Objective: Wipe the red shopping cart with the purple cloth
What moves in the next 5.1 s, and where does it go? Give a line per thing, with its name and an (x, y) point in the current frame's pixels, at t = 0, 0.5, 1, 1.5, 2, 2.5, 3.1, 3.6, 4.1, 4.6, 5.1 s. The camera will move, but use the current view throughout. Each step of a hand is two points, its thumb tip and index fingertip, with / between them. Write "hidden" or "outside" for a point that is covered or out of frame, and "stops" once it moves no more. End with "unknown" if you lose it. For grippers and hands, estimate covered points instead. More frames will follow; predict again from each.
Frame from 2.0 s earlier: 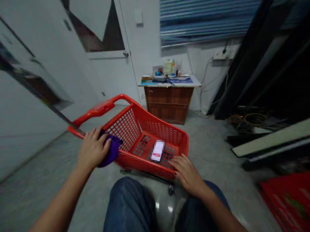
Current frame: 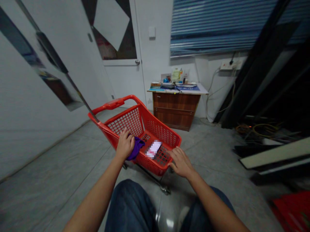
red shopping cart: (143, 139) (144, 138) (146, 139) (151, 141) (152, 140) (155, 142) (150, 140) (155, 141) (151, 137) (150, 135) (151, 134)
purple cloth: (135, 148) (154, 159) (134, 147) (130, 141) (156, 159) (141, 148) (135, 145) (148, 156) (132, 138) (161, 156) (134, 138)
left hand: (134, 137)/(135, 137) (155, 149)/(152, 146) (136, 138)/(134, 137) (131, 130)/(131, 130) (159, 149)/(155, 147) (143, 142)/(141, 138) (138, 139)/(135, 136) (149, 150)/(148, 145) (134, 132)/(131, 129) (162, 148)/(160, 144) (136, 131)/(133, 130)
right hand: (166, 163)/(166, 152) (168, 159)/(167, 148) (171, 162)/(171, 151) (180, 171)/(177, 154) (185, 168)/(180, 152) (192, 175)/(186, 156) (177, 170)/(175, 154) (187, 174)/(182, 156) (181, 162)/(178, 149) (180, 155)/(175, 146) (182, 146)/(178, 139)

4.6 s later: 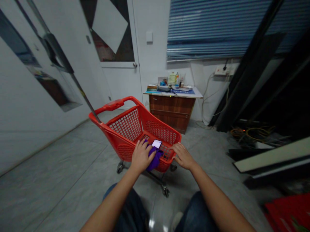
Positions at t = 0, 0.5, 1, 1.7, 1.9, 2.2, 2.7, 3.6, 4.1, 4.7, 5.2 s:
red shopping cart: (144, 138) (145, 137) (144, 136) (149, 137) (150, 137) (149, 138) (145, 139) (153, 136) (153, 134) (153, 133) (150, 130)
purple cloth: (154, 159) (127, 140) (149, 147) (160, 148) (156, 148) (128, 137) (147, 152) (146, 144) (145, 142) (151, 155) (144, 153)
left hand: (155, 151)/(154, 147) (129, 133)/(127, 132) (153, 144)/(149, 139) (163, 145)/(157, 140) (157, 148)/(157, 140) (129, 137)/(129, 131) (148, 152)/(148, 145) (148, 144)/(148, 140) (145, 140)/(146, 133) (151, 155)/(153, 146) (148, 156)/(147, 145)
right hand: (172, 158)/(169, 149) (176, 149)/(172, 142) (168, 159)/(166, 146) (174, 158)/(177, 146) (176, 159)/(178, 147) (170, 162)/(175, 149) (172, 154)/(171, 144) (174, 155)/(169, 151) (175, 155)/(173, 146) (172, 154)/(171, 146) (160, 155)/(157, 147)

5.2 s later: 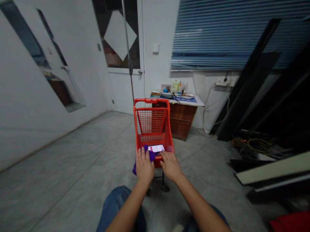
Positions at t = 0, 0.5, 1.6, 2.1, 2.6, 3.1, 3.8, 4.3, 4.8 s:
purple cloth: (146, 158) (141, 152) (151, 158) (154, 158) (138, 156) (141, 158) (142, 159) (146, 159) (135, 154)
left hand: (150, 161)/(149, 150) (141, 158)/(142, 149) (147, 164)/(154, 152) (163, 160)/(159, 151) (142, 156)/(141, 152) (145, 160)/(146, 155) (145, 157)/(145, 153) (151, 159)/(151, 154) (136, 152)/(137, 148)
right hand: (162, 161)/(159, 153) (166, 163)/(165, 151) (168, 167)/(165, 150) (167, 164)/(165, 150) (166, 170)/(163, 153) (167, 172)/(163, 155) (165, 178)/(159, 160) (167, 150)/(165, 141) (162, 152)/(162, 143)

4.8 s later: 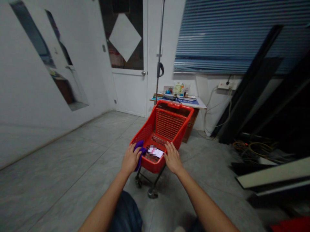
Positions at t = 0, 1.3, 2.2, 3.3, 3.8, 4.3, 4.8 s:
red shopping cart: (159, 138) (169, 143) (175, 145) (176, 142) (177, 144) stops
purple cloth: (139, 153) (140, 159) (145, 153) (169, 146) (156, 144) (145, 144) (162, 147)
left hand: (140, 152)/(141, 147) (141, 154)/(143, 151) (145, 149)/(146, 144) (172, 145)/(173, 140) (162, 141)/(161, 138) (147, 140)/(146, 137) (165, 143)/(164, 140)
right hand: (165, 153)/(165, 144) (179, 145)/(178, 141) (190, 147)/(189, 141) (187, 144)/(187, 138) stops

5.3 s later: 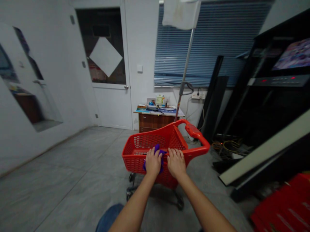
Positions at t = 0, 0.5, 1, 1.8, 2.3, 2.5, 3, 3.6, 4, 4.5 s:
red shopping cart: (160, 155) (162, 155) (161, 154) (160, 152) (160, 150) (160, 150) (161, 150) (161, 148) (163, 146) (166, 142)
purple cloth: (156, 157) (152, 156) (145, 153) (161, 154) (149, 149) (166, 153) (156, 150) (154, 149) (160, 151) (166, 149)
left hand: (160, 154)/(160, 150) (155, 152)/(154, 149) (147, 149)/(147, 147) (162, 148)/(162, 145) (151, 146)/(151, 144) (168, 149)/(167, 145) (157, 144)/(158, 144) (155, 143)/(156, 143) (160, 146)/(162, 145) (167, 149)/(169, 147)
right hand: (169, 155)/(169, 147) (185, 152)/(185, 145) (180, 153)/(180, 147) (189, 153)/(189, 143) (187, 153)/(188, 144) (184, 153)/(184, 145) (191, 153)/(192, 142) (183, 156)/(185, 145) (181, 155)/(180, 143) (186, 149)/(187, 139)

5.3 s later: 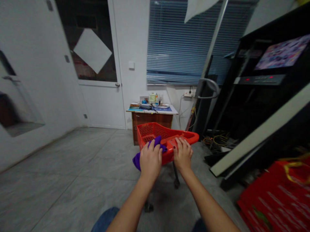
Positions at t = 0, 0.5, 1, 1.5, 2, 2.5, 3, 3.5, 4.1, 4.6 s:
red shopping cart: (162, 142) (160, 144) (159, 145) (161, 145) (161, 145) (157, 143) (155, 143) stops
purple cloth: (151, 152) (145, 151) (138, 140) (141, 137) (153, 139) (160, 142) (143, 137) (140, 134) (143, 138) (144, 143)
left hand: (160, 149)/(161, 145) (160, 146)/(159, 140) (142, 142)/(141, 136) (142, 133)/(142, 130) (154, 138)/(154, 133) (164, 145)/(164, 138) (144, 139)/(144, 133) (140, 134)/(141, 130) (143, 140)/(145, 136) (144, 142)/(145, 138)
right hand: (176, 146)/(177, 137) (173, 146)/(175, 137) (175, 148)/(176, 139) (171, 149)/(172, 141) (180, 149)/(180, 139) (172, 150)/(172, 141) (165, 152)/(166, 141) (164, 154)/(166, 141) (165, 152)/(169, 139) (162, 144)/(160, 141)

